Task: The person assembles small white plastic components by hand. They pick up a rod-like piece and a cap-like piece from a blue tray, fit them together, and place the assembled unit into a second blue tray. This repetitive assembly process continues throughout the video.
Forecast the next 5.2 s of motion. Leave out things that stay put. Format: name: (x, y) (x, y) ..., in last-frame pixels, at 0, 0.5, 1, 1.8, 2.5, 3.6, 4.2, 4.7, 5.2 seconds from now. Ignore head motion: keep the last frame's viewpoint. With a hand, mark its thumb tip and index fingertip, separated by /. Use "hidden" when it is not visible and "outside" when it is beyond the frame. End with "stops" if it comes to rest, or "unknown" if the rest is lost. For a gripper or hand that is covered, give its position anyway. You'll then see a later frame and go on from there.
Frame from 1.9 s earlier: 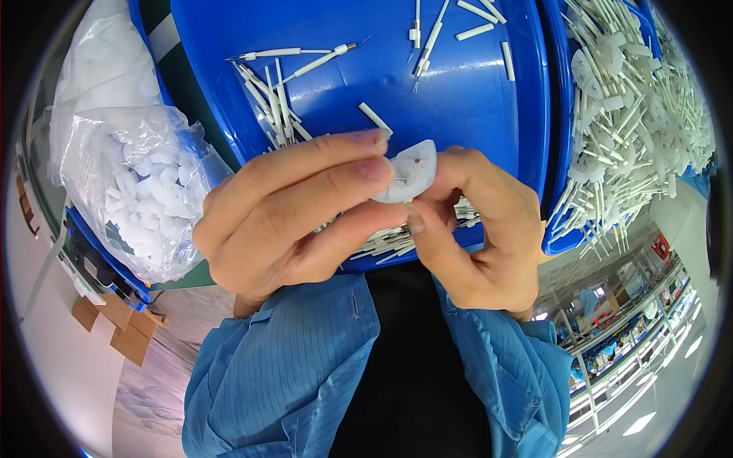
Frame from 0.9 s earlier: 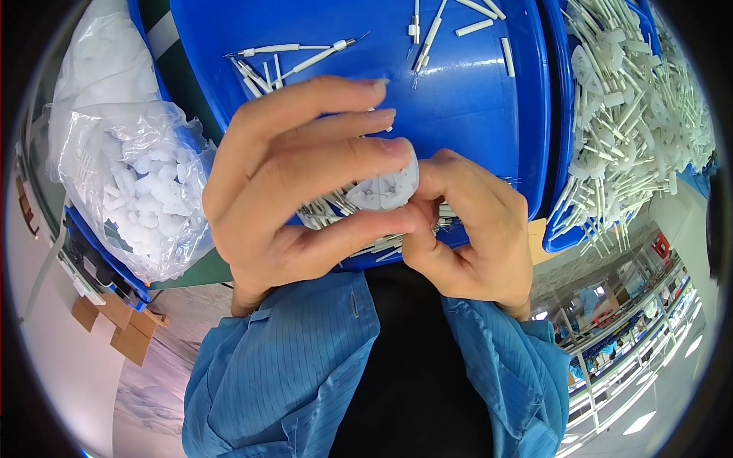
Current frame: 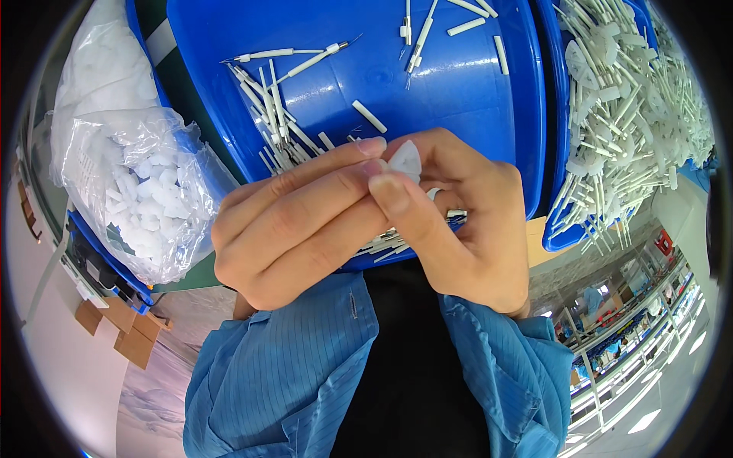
white semicircular plastic cap with rods: (403, 164) (365, 180) (359, 154) (328, 144) (373, 163) (401, 217) (430, 190) (696, 198) hidden
white semicircular plastic cap: hidden (428, 186) (428, 186) hidden hidden hidden hidden (458, 179) (387, 149)
white rod with metal tip: (421, 40) (421, 40) (419, 98) (408, 208) (405, 176) hidden hidden hidden hidden
left hand: (383, 207)/(373, 183) (367, 217)/(305, 197) (363, 210)/(319, 151) (287, 168)/(288, 121) (367, 198)/(341, 145) (390, 241)/(377, 182) (407, 209)/(410, 209) (437, 199)/(456, 162) (388, 168)/(387, 129)
right hand: (396, 186)/(386, 172) (449, 74)/(427, 45) (445, 151)/(449, 131) (402, 210)/(409, 194) (400, 194)/(400, 190) (404, 222)/(410, 178) (471, 200)/(426, 143) (686, 231)/(697, 199) (614, 155)/(613, 135)

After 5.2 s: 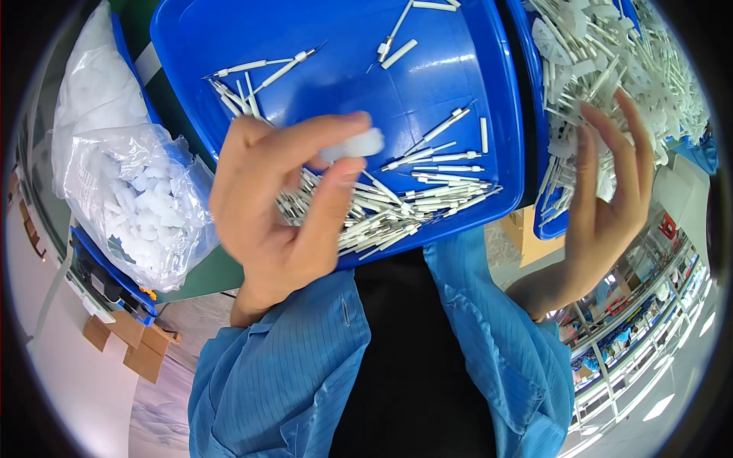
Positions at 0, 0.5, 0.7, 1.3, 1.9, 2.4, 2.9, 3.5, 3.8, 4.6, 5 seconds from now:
white semicircular plastic cap: (353, 145) (321, 150) (319, 129) (352, 132) (348, 196) (388, 205) (367, 171) (334, 203) (304, 137) (316, 138) (319, 139)
white rod with metal tip: (440, 127) (423, 92) (410, 110) (369, 161) (360, 208) hidden hidden hidden hidden hidden hidden
white rod with metal tip: hidden hidden hidden hidden (435, 159) (435, 159) (435, 159) (426, 133) (423, 119) (350, 168) (349, 168)
left hand: (355, 164)/(348, 127) (331, 164)/(305, 96) (320, 149)/(306, 89) (338, 167)/(319, 131) (349, 211)/(304, 190) (364, 259)/(311, 200) (365, 208)/(347, 203) (328, 256)/(294, 200) (272, 177)/(271, 125) (283, 166)/(289, 118) (280, 165)/(296, 120)
right hand: (593, 132)/(590, 112) (434, 115)/(458, 112) (430, 127)/(444, 107) (367, 188)/(377, 164) (350, 228)/(363, 207) (358, 219)/(369, 194) (368, 210)/(372, 196) (428, 127)/(458, 137) (427, 113)/(438, 99) (351, 189)/(364, 182) (362, 187)/(358, 183)

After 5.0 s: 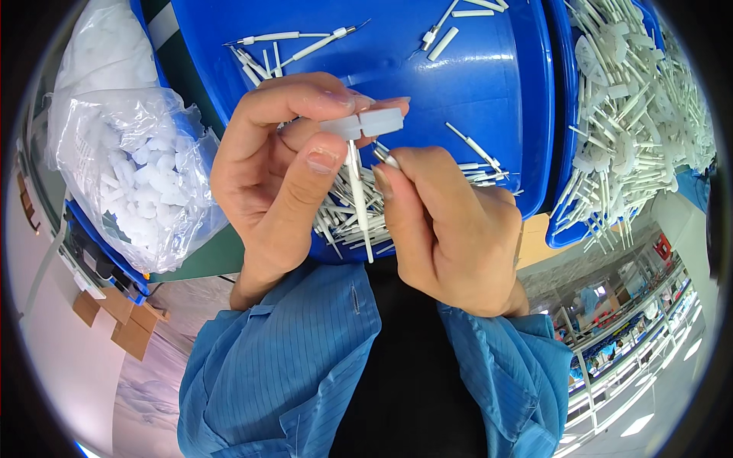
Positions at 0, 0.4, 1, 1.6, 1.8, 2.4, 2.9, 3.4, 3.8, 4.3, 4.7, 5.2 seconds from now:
white semicircular plastic cap: (362, 124) (402, 144) (425, 195) (409, 182) (432, 197) (433, 199) (389, 242) (346, 130) (350, 134) (375, 140) (390, 156) (368, 190)
white rod with metal tip: (389, 159) (424, 161) hidden hidden hidden hidden hidden hidden hidden hidden hidden hidden
white rod with metal tip: hidden hidden hidden hidden hidden hidden hidden (501, 181) (410, 196) (417, 185) (433, 178) (398, 199)
left hand: (317, 147)/(335, 99) (378, 192)/(364, 128) (404, 248)/(379, 183) (409, 221)/(410, 162) (419, 237)/(410, 172) (392, 239)/(394, 223) (367, 287)/(343, 270) (300, 173)/(307, 109) (309, 179)/(307, 116) (327, 169)/(332, 122) (367, 201)/(346, 138) (378, 258)/(332, 174)
right hand: (393, 179)/(391, 175) (420, 180)/(413, 174) (377, 215)/(412, 186) (412, 203)/(408, 179) (416, 221)/(415, 197) (428, 222)/(421, 195) (482, 191)/(460, 150) (468, 165)/(487, 156) (412, 194)/(406, 176) (408, 190)/(410, 183) (416, 180)/(416, 170) (372, 208)/(394, 184)

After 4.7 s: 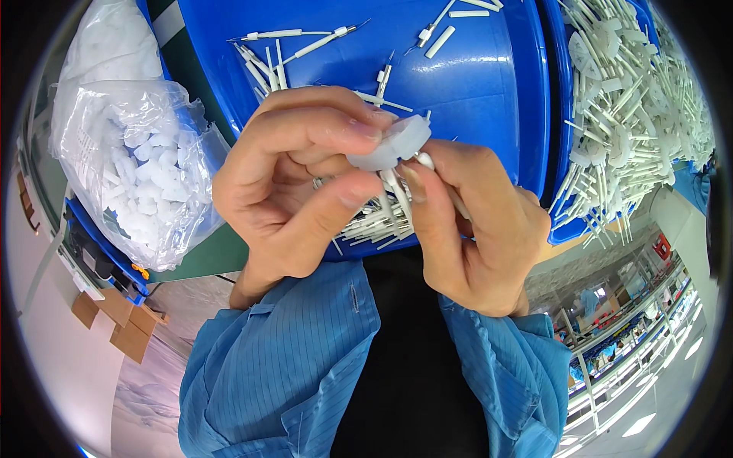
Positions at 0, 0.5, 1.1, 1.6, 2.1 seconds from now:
white semicircular plastic cap: (391, 144) (369, 178) (398, 196) (650, 264) hidden
white rod with metal tip: (433, 169) (398, 189) hidden hidden hidden
left hand: (368, 188)/(347, 127) (379, 244)/(333, 163) (390, 228)/(381, 174) (377, 312)/(337, 202) (354, 137)/(348, 118)
right hand: (416, 172)/(416, 161) (373, 198)/(395, 174) (406, 209)/(408, 163) (672, 299)/(649, 197) unknown

